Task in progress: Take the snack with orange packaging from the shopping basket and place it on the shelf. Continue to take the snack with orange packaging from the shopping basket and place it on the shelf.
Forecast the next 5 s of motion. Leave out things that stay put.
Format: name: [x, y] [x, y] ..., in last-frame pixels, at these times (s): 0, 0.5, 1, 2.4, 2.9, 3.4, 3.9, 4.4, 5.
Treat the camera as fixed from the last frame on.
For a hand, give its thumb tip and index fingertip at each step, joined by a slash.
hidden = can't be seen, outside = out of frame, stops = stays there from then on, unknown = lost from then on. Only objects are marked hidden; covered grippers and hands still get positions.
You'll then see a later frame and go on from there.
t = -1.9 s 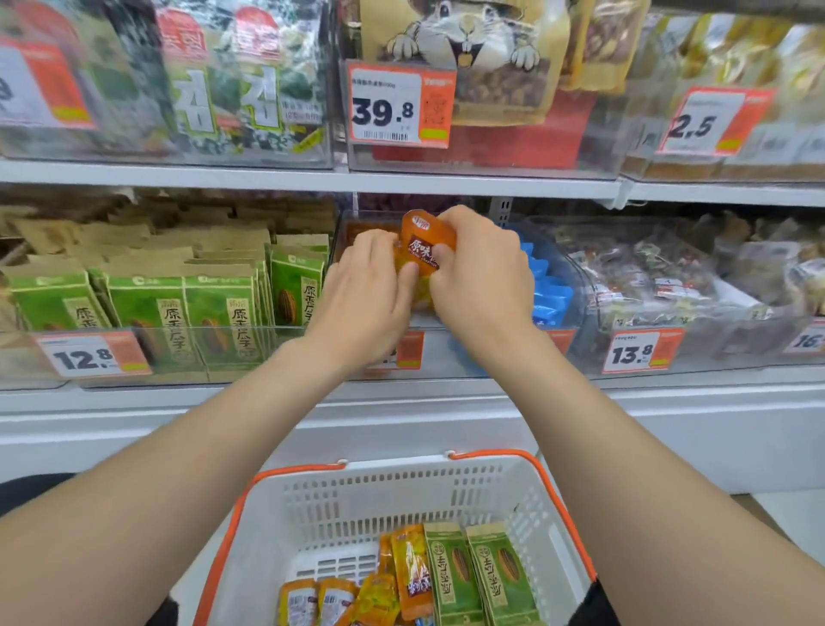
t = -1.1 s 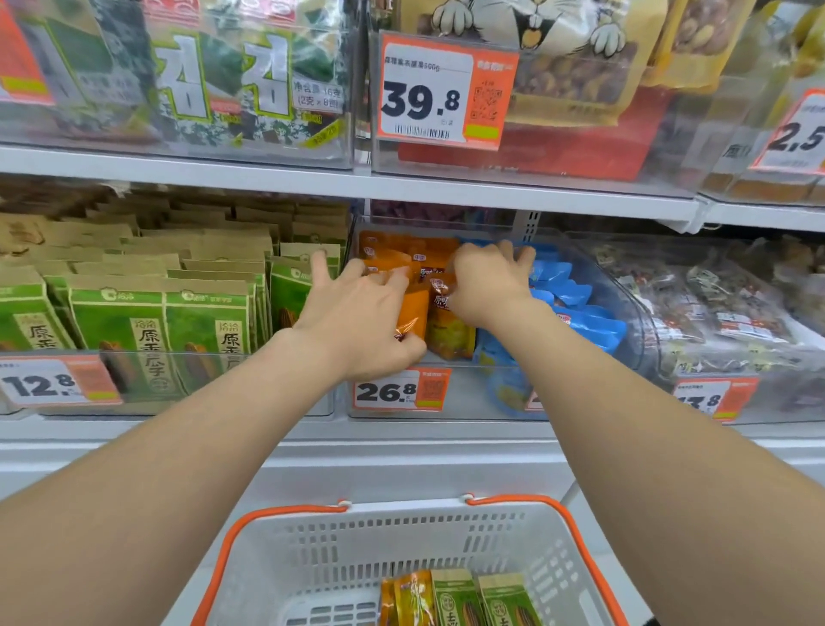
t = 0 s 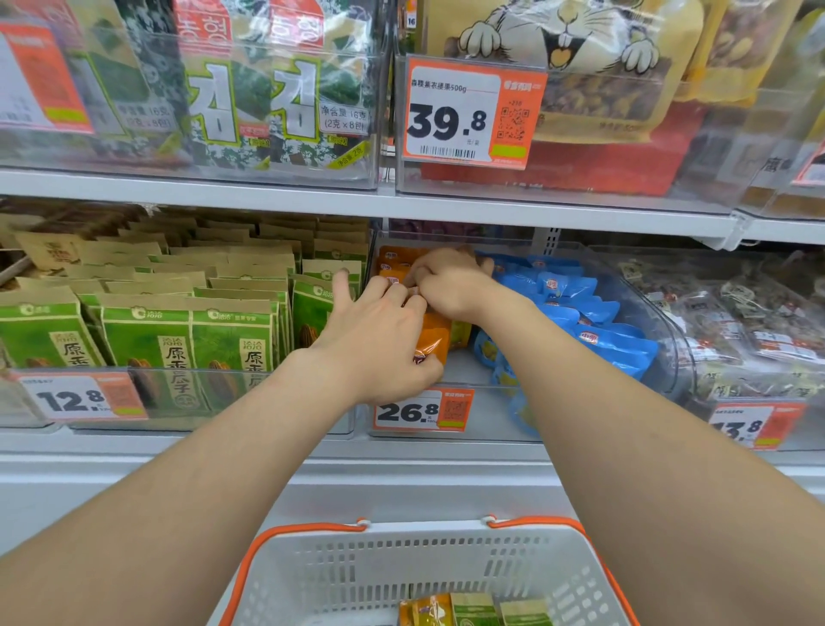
orange snack pouch: outside outside outside outside outside outside outside [466, 533] [511, 326]
left hand: [439, 354]/[414, 319] [437, 353]/[414, 303] [434, 357]/[404, 329] [431, 584]/[412, 584] outside outside outside [437, 512]/[440, 548] [497, 380]/[447, 306]
right hand: [421, 273]/[404, 288] [421, 256]/[410, 259] [427, 258]/[410, 258] [493, 581]/[493, 567] outside outside outside [470, 516]/[486, 529] [533, 310]/[526, 287]

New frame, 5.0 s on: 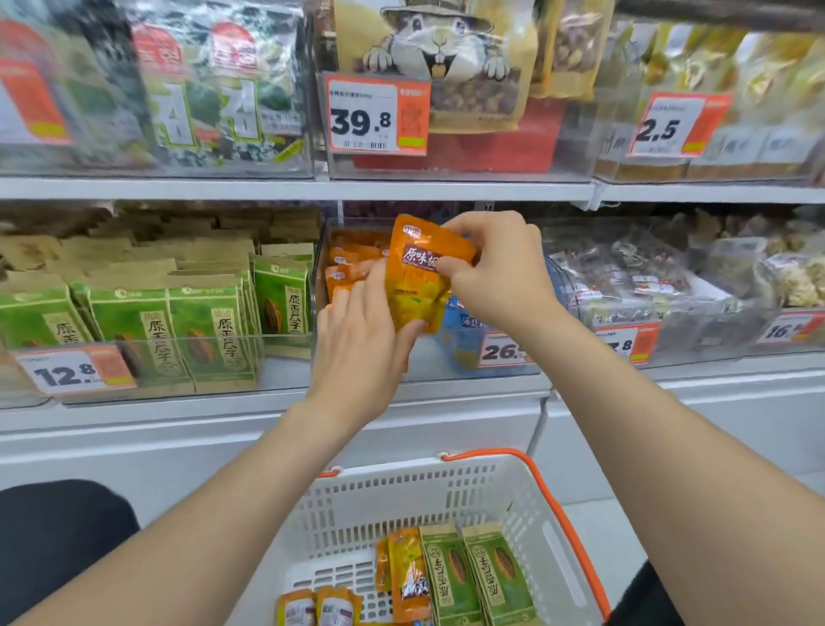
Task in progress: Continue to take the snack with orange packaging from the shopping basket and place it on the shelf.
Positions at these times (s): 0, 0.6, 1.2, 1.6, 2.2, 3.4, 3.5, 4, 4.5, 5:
orange snack pouch: [419, 271] [409, 275] [404, 297] stops
orange snack pouch: [338, 609] [338, 609] [338, 609] [338, 609] [338, 609] [338, 609] [338, 609] [338, 609] [342, 624] [357, 620]
left hand: [419, 317]/[378, 266] [384, 312]/[365, 284] [385, 308]/[363, 278] [384, 308]/[363, 263] [385, 312]/[367, 263] [377, 388]/[369, 386] [377, 429]/[367, 434] outside/[341, 607] outside [350, 594]/[357, 598]
right hand: [441, 262]/[434, 245] [432, 272]/[431, 260] [427, 278]/[423, 263] [428, 278]/[426, 252] [433, 273]/[424, 257] [403, 345]/[407, 343] [408, 390]/[408, 388] [408, 580]/[406, 586] [430, 614]/[425, 621] [426, 587]/[421, 594]

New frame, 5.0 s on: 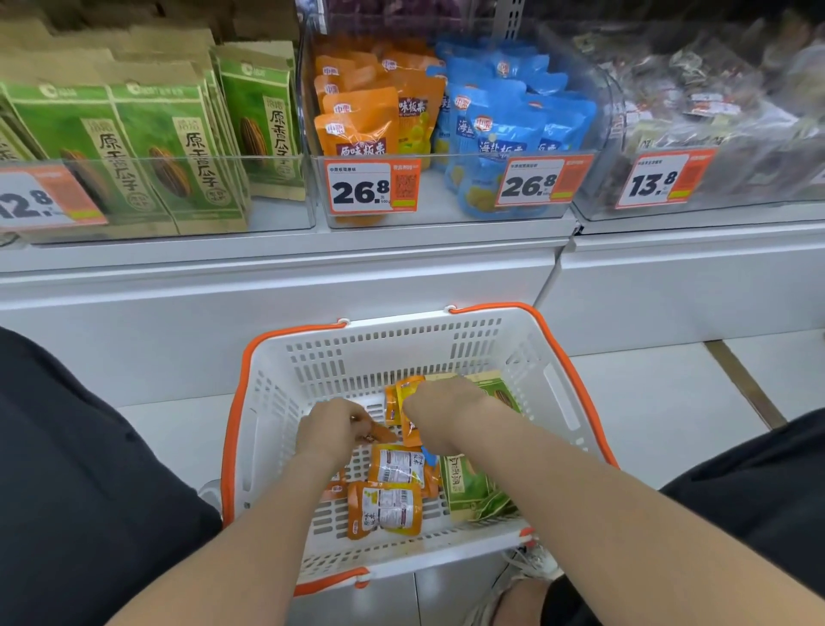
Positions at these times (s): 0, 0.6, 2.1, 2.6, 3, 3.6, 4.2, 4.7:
orange snack pouch: [374, 432] [399, 342] [419, 123] [411, 131] [412, 126] [413, 117] stops
left hand: [363, 425]/[369, 428] [396, 300]/[403, 307] [390, 121]/[373, 78] [380, 119]/[368, 78] [390, 120]/[372, 63] [394, 279]/[373, 285] [401, 461]/[396, 454] [371, 500]/[385, 512]
right hand: [434, 415]/[430, 420] [398, 335]/[402, 306] [433, 115]/[431, 79] [429, 102]/[414, 76] [440, 104]/[433, 61] [417, 258]/[415, 233] [434, 428]/[432, 428] [440, 413]/[425, 416]

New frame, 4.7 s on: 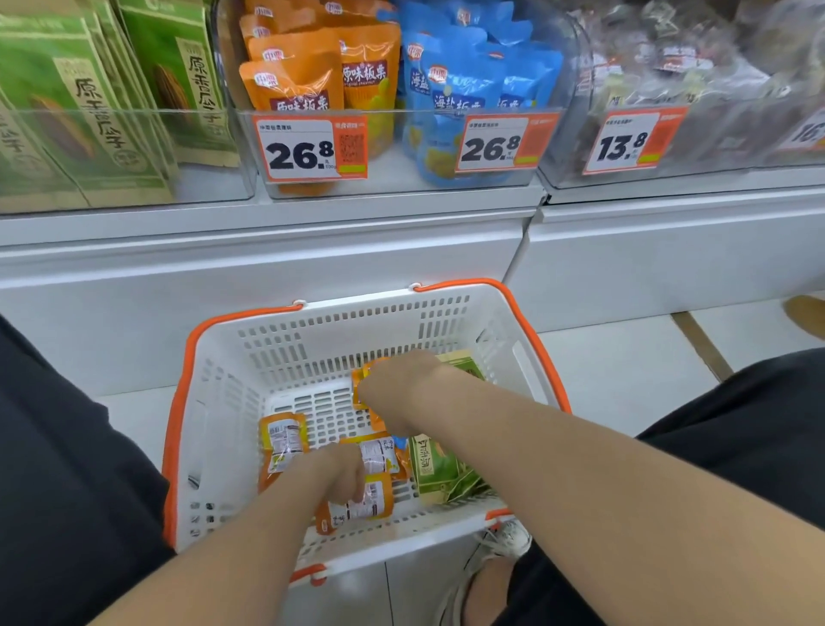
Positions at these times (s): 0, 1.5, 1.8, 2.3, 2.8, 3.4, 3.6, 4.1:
orange snack pouch: [356, 502] [359, 293] [351, 242] [347, 28] [374, 66] [365, 98] [364, 96] [363, 85]
left hand: [337, 488]/[351, 500] [337, 255]/[365, 290] [317, 187]/[350, 225] outside/[307, 29] [294, 64]/[295, 60] [294, 77]/[297, 55] [299, 81]/[294, 40] [342, 222]/[327, 227]
right hand: [402, 398]/[387, 402] [364, 310]/[368, 293] [376, 264]/[354, 213] [333, 82]/outside [399, 57]/[392, 31] [379, 55]/[370, 31] [358, 58]/[372, 34] [361, 177]/[363, 153]

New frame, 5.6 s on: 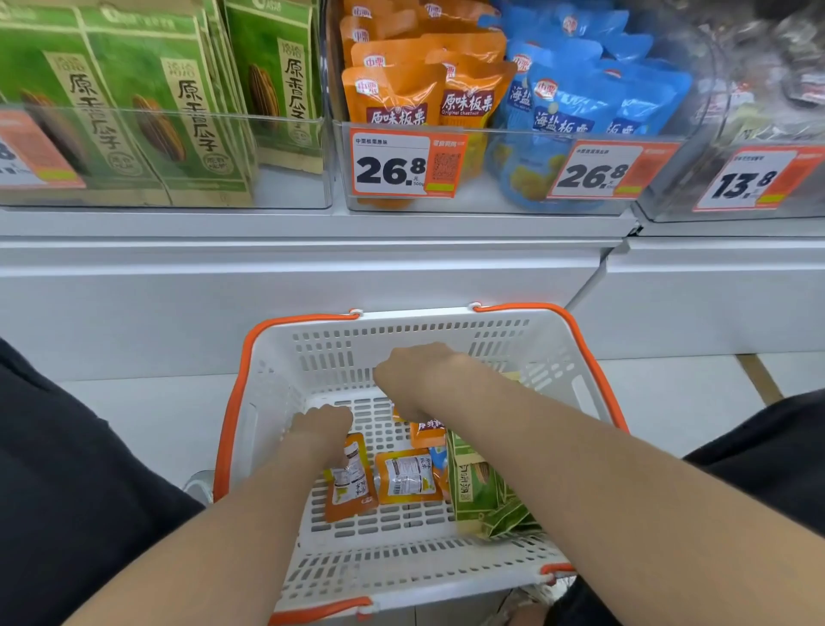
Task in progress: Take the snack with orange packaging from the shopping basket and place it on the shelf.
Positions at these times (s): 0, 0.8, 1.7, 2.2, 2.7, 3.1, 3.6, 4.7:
orange snack pouch: [348, 478] [406, 328] [518, 56] [455, 111] [457, 123] stops
orange snack pouch: [409, 475] [409, 475] [409, 475] [409, 475] [409, 475] [409, 475] [417, 479] [430, 328]
left hand: [342, 461]/[340, 434] [378, 304]/[405, 341] [408, 191]/[412, 117] [394, 219]/[411, 118] [379, 262]/[397, 197] [400, 401]/[411, 401] [401, 480]/[389, 448] [399, 311]/[432, 334]
right hand: [413, 390]/[396, 387] [399, 343]/[409, 328] [514, 54]/[509, 31] [474, 100]/[446, 68] [475, 178]/[473, 179] [478, 387]/[465, 384] [475, 405]/[465, 403] [432, 330]/[445, 303]

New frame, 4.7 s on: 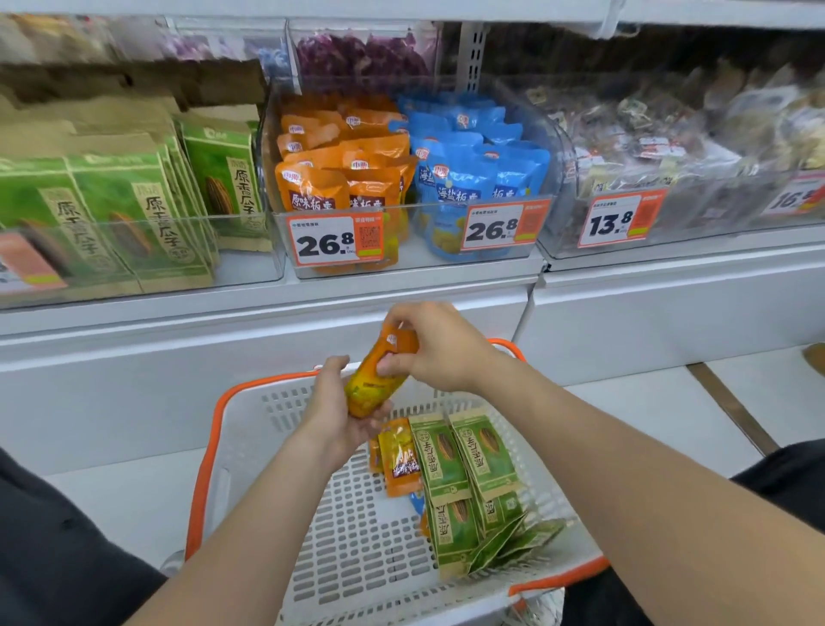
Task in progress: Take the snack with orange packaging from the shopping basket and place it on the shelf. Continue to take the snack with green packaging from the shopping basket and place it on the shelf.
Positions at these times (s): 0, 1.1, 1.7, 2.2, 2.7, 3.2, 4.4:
orange snack pouch: [379, 370] [424, 126] [411, 205] [416, 199] stops
green sunflower seed packet: [485, 452] [485, 452] [485, 452] [485, 452] [479, 442] [476, 436] [337, 367]
left hand: [353, 360]/[386, 377] [345, 182]/[359, 171] [356, 188]/[356, 175] [358, 275]/[359, 271] [392, 459]/[384, 465] [396, 477]/[394, 491] [337, 327]/[351, 343]
right hand: [378, 372]/[387, 346] [424, 118]/[423, 81] [412, 165]/[373, 148] [412, 271]/[420, 267] [472, 444]/[461, 446] [507, 512]/[468, 489] [363, 302]/[373, 321]

